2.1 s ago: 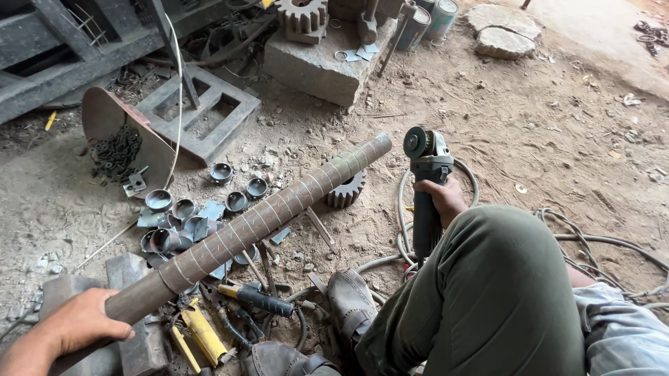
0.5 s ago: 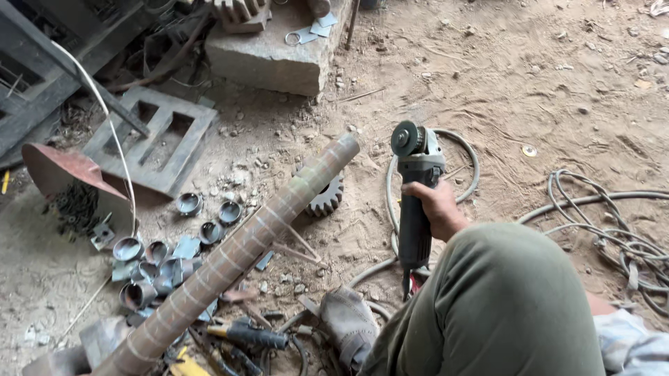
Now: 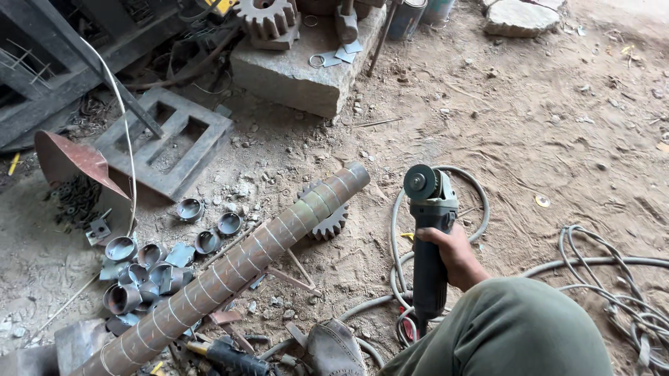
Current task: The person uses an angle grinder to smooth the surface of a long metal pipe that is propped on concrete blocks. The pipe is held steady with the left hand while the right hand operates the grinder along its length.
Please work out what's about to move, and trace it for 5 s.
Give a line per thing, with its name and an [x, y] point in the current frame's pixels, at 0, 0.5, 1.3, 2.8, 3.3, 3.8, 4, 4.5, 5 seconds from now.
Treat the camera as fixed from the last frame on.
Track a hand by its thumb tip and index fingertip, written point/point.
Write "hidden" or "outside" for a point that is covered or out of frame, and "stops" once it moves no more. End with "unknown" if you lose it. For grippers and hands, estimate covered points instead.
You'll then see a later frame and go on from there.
angle grinder: [432, 234] [439, 231] [398, 214] [385, 223] [385, 222] stops
right hand: [421, 232]/[421, 232] [429, 232]/[429, 228] [388, 221]/[394, 202] [368, 234]/[379, 215] stops

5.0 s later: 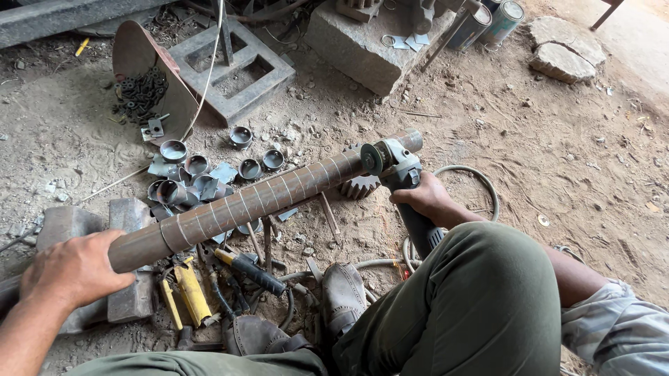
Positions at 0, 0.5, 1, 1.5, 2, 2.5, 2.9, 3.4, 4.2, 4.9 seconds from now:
left hand: [140, 277]/[127, 228] [142, 276]/[123, 230] [136, 273]/[117, 234] [134, 273]/[115, 238] [136, 273]/[117, 237] [140, 281]/[128, 237] [145, 279]/[124, 235] [142, 277]/[121, 236] [141, 279]/[128, 244] [143, 278]/[118, 241]

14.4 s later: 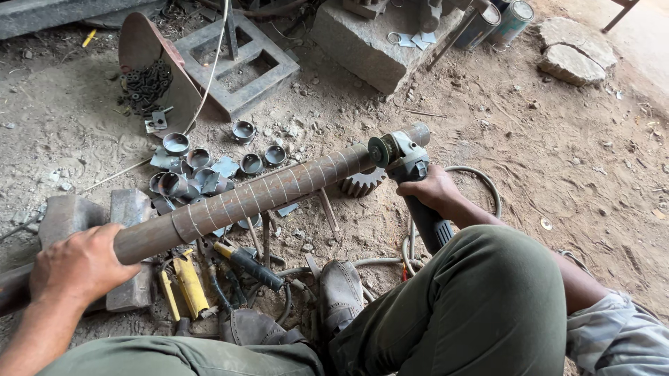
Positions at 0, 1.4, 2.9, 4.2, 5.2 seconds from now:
left hand: [144, 270]/[117, 230] [136, 264]/[113, 231] [144, 269]/[142, 238] [146, 271]/[148, 239] [133, 266]/[138, 238]

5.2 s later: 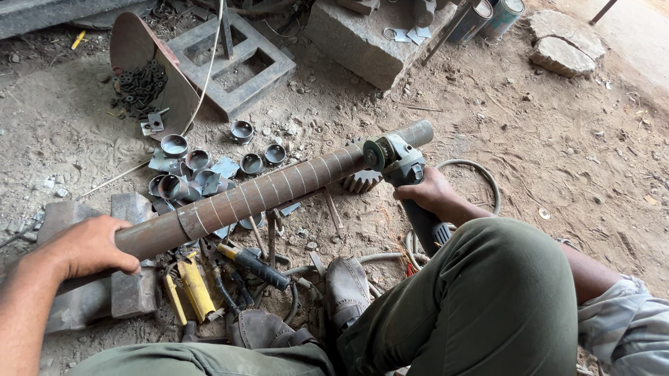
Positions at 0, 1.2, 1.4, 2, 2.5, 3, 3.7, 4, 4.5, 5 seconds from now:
left hand: [137, 271]/[139, 243] [139, 271]/[133, 233] [143, 271]/[131, 228] [146, 269]/[125, 232] [146, 266]/[121, 232] [147, 274]/[131, 239] [148, 274]/[130, 233] [151, 271]/[129, 228] [151, 267]/[126, 229] [145, 275]/[131, 235]

